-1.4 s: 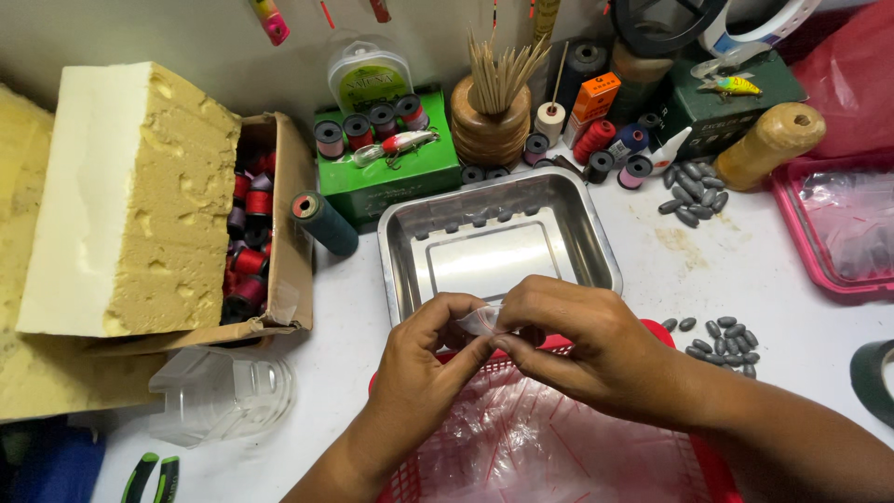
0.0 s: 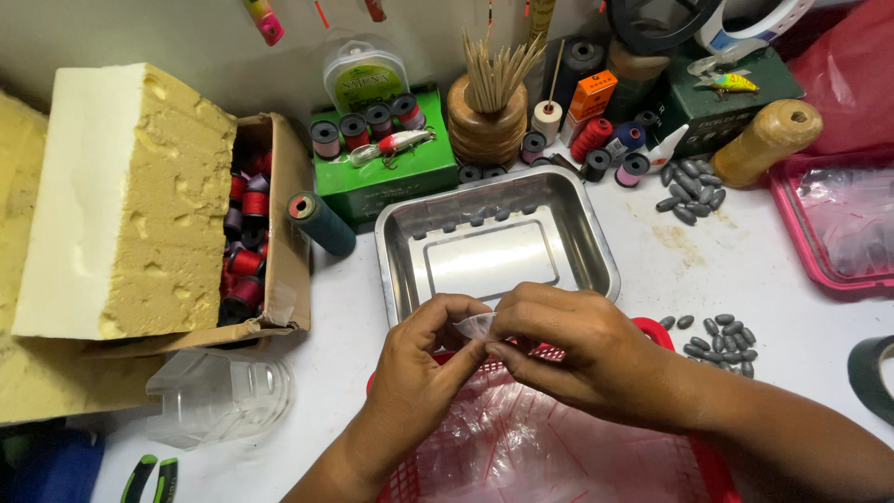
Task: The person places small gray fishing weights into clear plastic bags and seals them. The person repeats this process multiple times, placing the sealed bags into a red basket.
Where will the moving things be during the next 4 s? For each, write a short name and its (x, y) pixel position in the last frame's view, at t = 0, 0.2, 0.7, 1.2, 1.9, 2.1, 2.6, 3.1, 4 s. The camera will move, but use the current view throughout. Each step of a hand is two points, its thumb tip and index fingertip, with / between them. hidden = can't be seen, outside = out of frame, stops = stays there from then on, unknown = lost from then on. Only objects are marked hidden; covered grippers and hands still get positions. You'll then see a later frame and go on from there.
small clear zip bag with gray weight: (475, 327) (476, 327) (475, 327) (476, 327) (482, 307) (481, 311) (481, 311) (486, 309) (480, 324)
left hand: (491, 340)/(489, 318) (491, 339)/(489, 319) (489, 339)/(491, 318) (493, 337)/(489, 318) (494, 332)/(486, 322) (495, 332)/(488, 316) (483, 327)/(478, 315) (489, 333)/(488, 312) (482, 324)/(473, 322)
right hand: (490, 349)/(493, 345) (489, 347)/(493, 346) (490, 348)/(493, 344) (492, 348)/(494, 344) (505, 318)/(497, 313) (500, 325)/(495, 320) (501, 328)/(495, 299) (506, 302)/(500, 306) (501, 321)/(476, 307)

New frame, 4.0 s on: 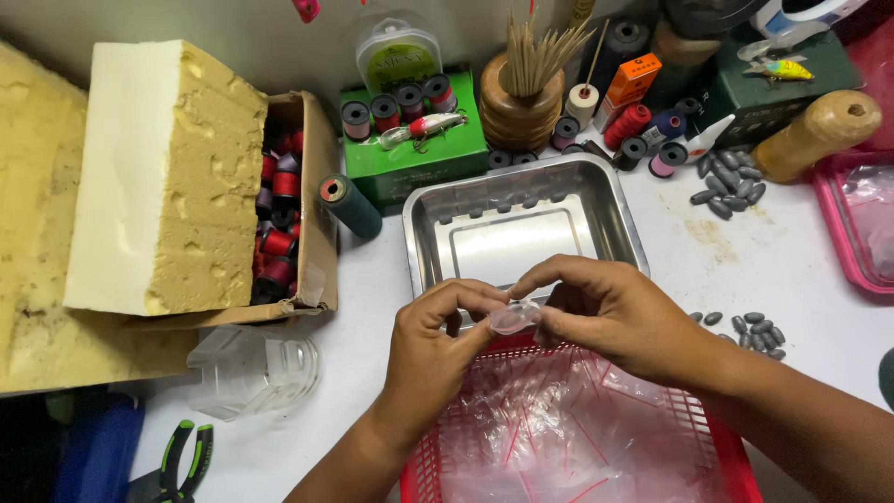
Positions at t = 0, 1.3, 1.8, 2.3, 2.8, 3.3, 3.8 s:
small clear zip bag with gray weight: (513, 317) (524, 323) (529, 336) (512, 328) (520, 326) (515, 329) (511, 329)
left hand: (516, 318)/(507, 316) (513, 336)/(517, 326) (521, 358)/(525, 347) (499, 338)/(504, 332) (508, 348)/(514, 345) (504, 349)/(509, 345) (500, 349)/(505, 340)
right hand: (533, 315)/(508, 300) (543, 325)/(531, 310) (547, 323)/(533, 314) (530, 341)/(519, 316) (537, 325)/(528, 322) (536, 338)/(527, 322) (529, 346)/(521, 330)

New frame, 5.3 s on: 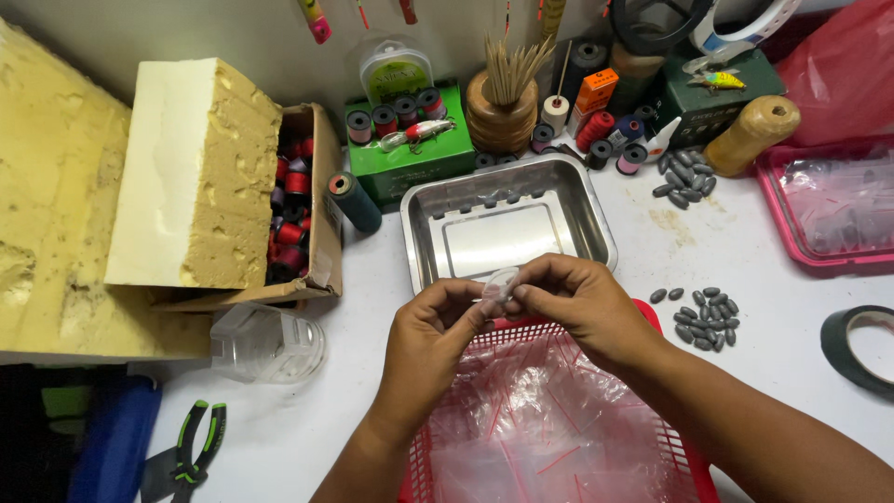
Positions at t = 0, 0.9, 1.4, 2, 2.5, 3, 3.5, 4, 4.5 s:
small clear zip bag with gray weight: (500, 289) (499, 292) (503, 295) (502, 296) (501, 303) (501, 310) (498, 315) (508, 310) (507, 311)
left hand: (501, 303)/(498, 288) (490, 300)/(494, 299) (492, 307)/(493, 304) (491, 303)/(491, 303) (492, 300)/(501, 307) (495, 307)/(503, 312) (508, 321)/(503, 313) (489, 310)/(500, 314) (488, 308)/(500, 312)
right hand: (513, 293)/(507, 283) (509, 307)/(502, 285) (519, 289)/(509, 288) (519, 293)/(508, 285) (512, 300)/(501, 298) (511, 303)/(498, 304) (507, 315)/(499, 315) (520, 301)/(510, 300) (523, 301)/(509, 299)

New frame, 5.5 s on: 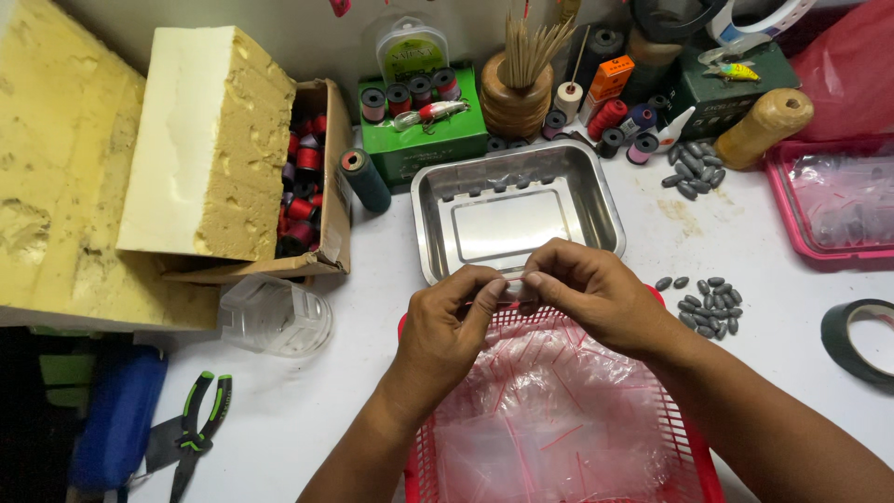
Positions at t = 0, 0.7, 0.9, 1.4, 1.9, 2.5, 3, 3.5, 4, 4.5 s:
small clear zip bag with gray weight: (514, 288) (515, 291) (515, 292) (513, 306) (518, 309) (517, 317) (521, 309) (524, 282) stops
left hand: (501, 280)/(512, 287) (511, 286)/(517, 280) (513, 287)/(516, 277) (511, 293)/(510, 294) (511, 288)/(510, 294) (521, 302)/(516, 306) (513, 295)/(513, 304) (527, 304)/(522, 293) (516, 300)/(514, 291) (518, 302)/(516, 293)
right hand: (528, 280)/(517, 284) (518, 290)/(509, 282) (513, 297)/(506, 288) (515, 301)/(502, 302) (524, 297)/(514, 302) (518, 309)/(519, 322) (528, 301)/(528, 313) (527, 287)/(519, 289) (522, 304)/(518, 298) (520, 298)/(515, 289)

